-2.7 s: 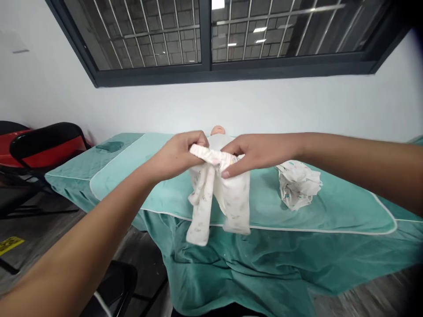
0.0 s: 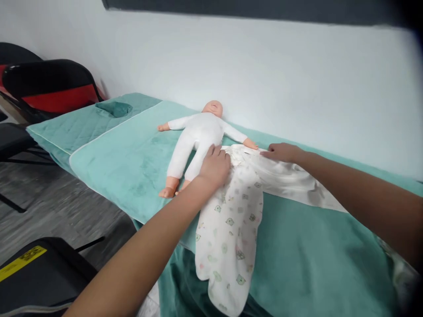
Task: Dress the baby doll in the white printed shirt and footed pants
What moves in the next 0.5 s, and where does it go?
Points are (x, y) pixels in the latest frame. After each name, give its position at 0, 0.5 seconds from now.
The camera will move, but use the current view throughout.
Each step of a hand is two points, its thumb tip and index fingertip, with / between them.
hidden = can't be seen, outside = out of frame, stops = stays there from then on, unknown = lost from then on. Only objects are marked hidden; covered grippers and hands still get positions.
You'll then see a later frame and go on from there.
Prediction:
cream baby shirt with green print: (241, 185) (256, 210)
left hand: (227, 166)/(227, 159) (258, 179)/(267, 174)
right hand: (261, 153)/(270, 155) (294, 175)/(279, 172)

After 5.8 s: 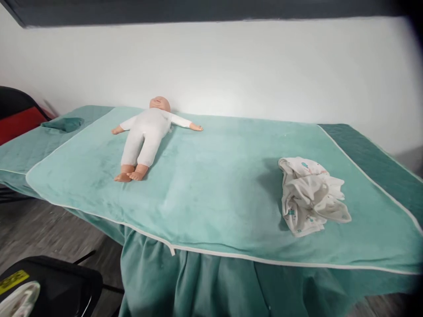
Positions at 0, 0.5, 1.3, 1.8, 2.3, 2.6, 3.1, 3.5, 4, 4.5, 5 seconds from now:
white baby shirt with teal print: (316, 192) (316, 192) (309, 191) (298, 176) (218, 186) (195, 183) (175, 184) (161, 158) (221, 143) (206, 161) (195, 192)
white footed pants with teal print: (299, 214) (299, 214) (299, 214) (299, 214) (299, 202) (298, 195) (287, 184) (332, 198) stops

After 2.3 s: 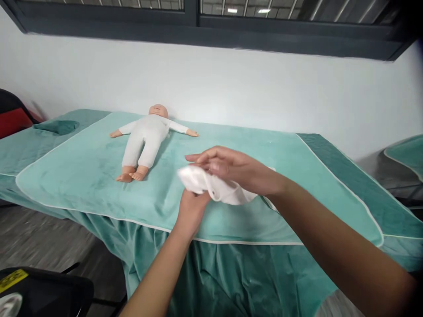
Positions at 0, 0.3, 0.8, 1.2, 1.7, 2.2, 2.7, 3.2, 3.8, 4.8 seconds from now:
white baby shirt with teal print: (215, 185) (192, 184) (174, 185) (165, 158) (217, 147) (203, 163) (195, 189) (204, 215) (211, 187) (215, 178)
white footed pants with teal print: (282, 197) (281, 190) (273, 184) (309, 192) stops
left hand: (213, 189)/(205, 177) (161, 181)/(156, 176) (121, 185)/(119, 177) (121, 135)/(121, 131) (216, 134)/(213, 126) (187, 179)/(191, 156) (188, 164)/(198, 156) (181, 173)/(202, 174) (148, 174)/(160, 169) (205, 172)/(210, 169)
right hand: (213, 166)/(203, 164) (235, 191)/(233, 175) (293, 181)/(286, 175) (271, 185)/(265, 171) (172, 189)/(174, 200) (189, 169)/(203, 187) (200, 177)/(197, 160) (206, 182)/(212, 179) (255, 176)/(242, 165) (222, 166)/(221, 162)

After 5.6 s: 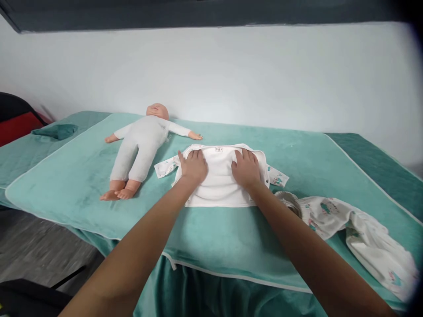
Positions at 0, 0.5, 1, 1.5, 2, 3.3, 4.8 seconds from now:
white baby shirt with teal print: (219, 176) (220, 172) (222, 169) stops
left hand: (203, 158)/(202, 150) (201, 152)/(202, 144) (200, 154)/(202, 150) (231, 173)/(228, 164) (232, 173)/(229, 164) (231, 172)/(230, 166) (232, 178)/(229, 171)
right hand: (235, 162)/(236, 152) (238, 158)/(239, 149) (243, 155)/(240, 150) (272, 169)/(276, 171) (286, 144)/(289, 140) (280, 147)/(283, 137) (192, 157)/(190, 156)

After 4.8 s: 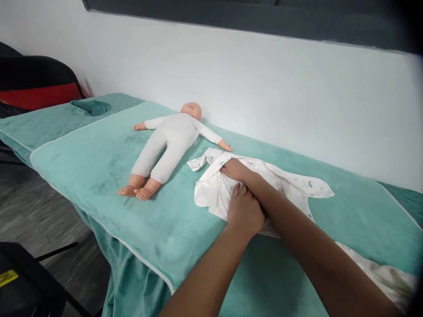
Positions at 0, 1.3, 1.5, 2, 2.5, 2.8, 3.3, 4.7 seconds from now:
white baby shirt with teal print: (254, 189) (252, 188) (252, 189) (252, 189) (257, 192) (258, 193) (253, 189) (247, 194)
left hand: (265, 206)/(259, 195) (258, 201)/(260, 193) (262, 206)/(260, 193) (257, 201)/(255, 185) (242, 183)/(235, 170) (242, 181)/(237, 169) (238, 180)/(238, 172) (224, 212)/(221, 218)
right hand: (219, 166)/(215, 164) (194, 149)/(196, 150) (184, 166)/(186, 158) (251, 184)/(250, 175) (266, 226)/(269, 214) (272, 230)/(272, 231) (256, 202)/(255, 190) (253, 216)/(257, 194)

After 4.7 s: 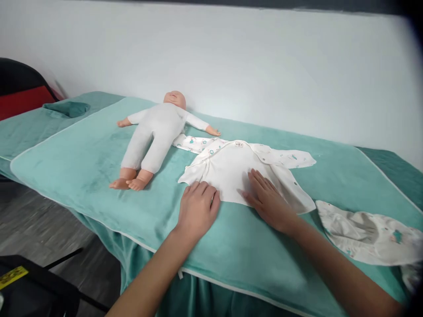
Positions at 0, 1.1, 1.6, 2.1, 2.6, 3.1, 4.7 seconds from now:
baby doll with white cloth body: (161, 124) (157, 123) (245, 149) (251, 165) (254, 163) (260, 162) (254, 156)
white baby shirt with teal print: (238, 172) (238, 172) (238, 172) (238, 172) (213, 171) (215, 175) (220, 166)
left hand: (215, 190)/(214, 197) (139, 126)/(148, 124) unknown
right hand: (243, 190)/(246, 171) (171, 99)/(180, 111) (252, 113)/(247, 128) (225, 136)/(226, 130) (213, 138)/(217, 134) (213, 151)/(221, 150) (276, 144)/(276, 144)

